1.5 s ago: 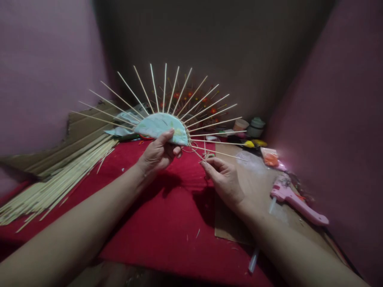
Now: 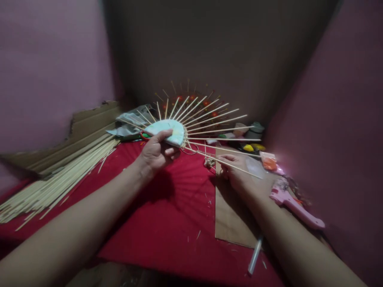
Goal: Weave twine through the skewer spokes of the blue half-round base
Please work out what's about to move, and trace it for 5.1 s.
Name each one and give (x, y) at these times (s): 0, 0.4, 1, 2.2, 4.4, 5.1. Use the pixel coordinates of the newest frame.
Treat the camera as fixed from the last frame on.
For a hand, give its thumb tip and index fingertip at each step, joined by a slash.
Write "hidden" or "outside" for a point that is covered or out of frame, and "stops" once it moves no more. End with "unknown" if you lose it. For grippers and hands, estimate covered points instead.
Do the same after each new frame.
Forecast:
blue half-round base with skewer spokes: (166, 131) (183, 143) (179, 144) (189, 152) (176, 143) (179, 143)
left hand: (174, 132)/(173, 134) (194, 146)/(193, 147) (190, 146)/(187, 146) (202, 160)/(210, 164) (193, 148)/(195, 146) (196, 148)/(198, 148)

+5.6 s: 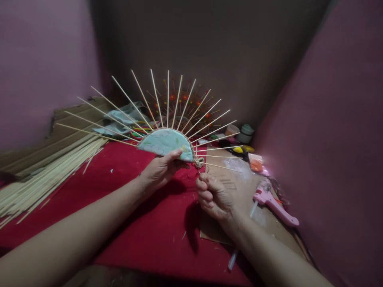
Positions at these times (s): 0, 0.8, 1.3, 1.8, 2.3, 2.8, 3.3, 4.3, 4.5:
blue half-round base with skewer spokes: (166, 143) (172, 146) (173, 148) (173, 148) (177, 151) (175, 149) (175, 150) (175, 150) (181, 158)
tan twine: (198, 163) (199, 165) (203, 168) (199, 177) (197, 177) (197, 177) (197, 177) (201, 170) (204, 176)
left hand: (183, 150)/(185, 150) (185, 155)/(189, 155) (186, 156)/(189, 153) (186, 155)/(190, 157) (189, 159)/(192, 160) (189, 157)/(193, 159) (189, 157)/(193, 160) (187, 157)/(187, 154) (192, 167)/(194, 164)
right hand: (205, 179)/(204, 180) (199, 171)/(195, 170) (202, 169)/(208, 161) (199, 172)/(198, 170) (198, 176)/(195, 179) (202, 171)/(198, 178) (200, 171)/(195, 182) (210, 165)/(208, 169) (204, 169)/(205, 171)

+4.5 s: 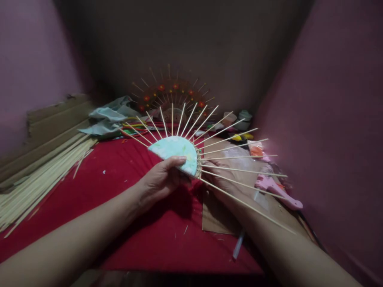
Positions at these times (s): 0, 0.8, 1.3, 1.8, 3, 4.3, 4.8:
blue half-round base with skewer spokes: (175, 152) (172, 148) (160, 138) (153, 134) (161, 139) (169, 147) (165, 144)
tan twine: (200, 168) (200, 165) (196, 154) (199, 161) (203, 169) (196, 169) (200, 171)
left hand: (187, 160)/(190, 157) (185, 158)/(188, 155) (173, 146)/(175, 143) (166, 141)/(168, 137) (168, 148)/(176, 144) (181, 159)/(183, 148) (176, 155)/(179, 140)
right hand: (200, 161)/(202, 163) (202, 158)/(204, 159) (219, 155)/(225, 156) (229, 150)/(232, 153) (200, 158)/(201, 151) (196, 155)/(196, 158) (217, 150)/(220, 150)

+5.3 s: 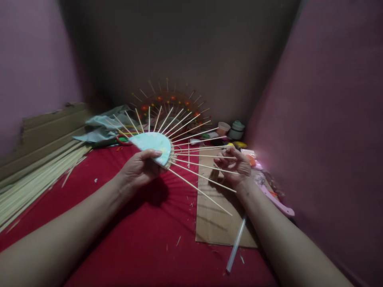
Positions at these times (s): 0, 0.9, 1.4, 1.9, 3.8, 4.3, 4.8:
blue half-round base with skewer spokes: (153, 146) (155, 146) (159, 150) (165, 157) (168, 159) (165, 156) (165, 156)
tan twine: (214, 173) (194, 175) hidden hidden hidden (220, 184) (221, 182)
left hand: (162, 155)/(163, 139) (161, 157)/(170, 140) (164, 161)/(175, 150) (168, 171)/(181, 159) (174, 174)/(182, 167) (173, 169)/(180, 160) (173, 168)/(178, 160)
right hand: (229, 149)/(231, 152) (194, 168)/(197, 172) (198, 162)/(197, 142) (183, 162)/(183, 163) unknown

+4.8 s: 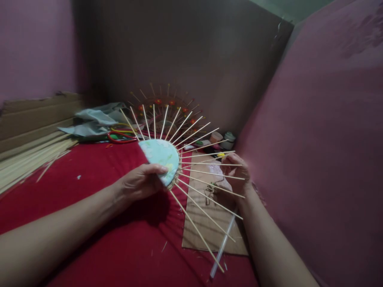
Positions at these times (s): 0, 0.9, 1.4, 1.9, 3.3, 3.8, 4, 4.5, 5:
blue half-round base with skewer spokes: (162, 159) (160, 156) (171, 170) (161, 159) (154, 154) (170, 170) (173, 177) (186, 192) (186, 201)
tan twine: (211, 189) (212, 191) hidden hidden (208, 174) (192, 166) (187, 163) (171, 155) (167, 154)
left hand: (168, 171)/(173, 164) (160, 167)/(170, 161) (173, 185)/(185, 178) (173, 169)/(177, 161) (176, 163)/(178, 150) (185, 187)/(187, 169) (185, 185)/(188, 173) (173, 169)/(173, 172) (171, 168)/(168, 170)

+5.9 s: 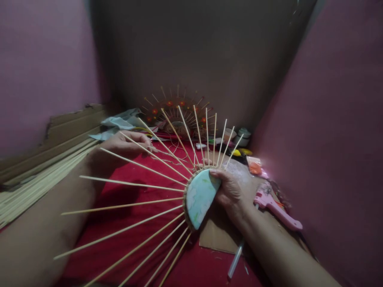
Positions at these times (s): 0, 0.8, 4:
blue half-round base with skewer spokes: (201, 195) (200, 200) (200, 185)
right hand: (210, 173)/(210, 168) (205, 176)/(202, 163) (213, 177)/(209, 169)

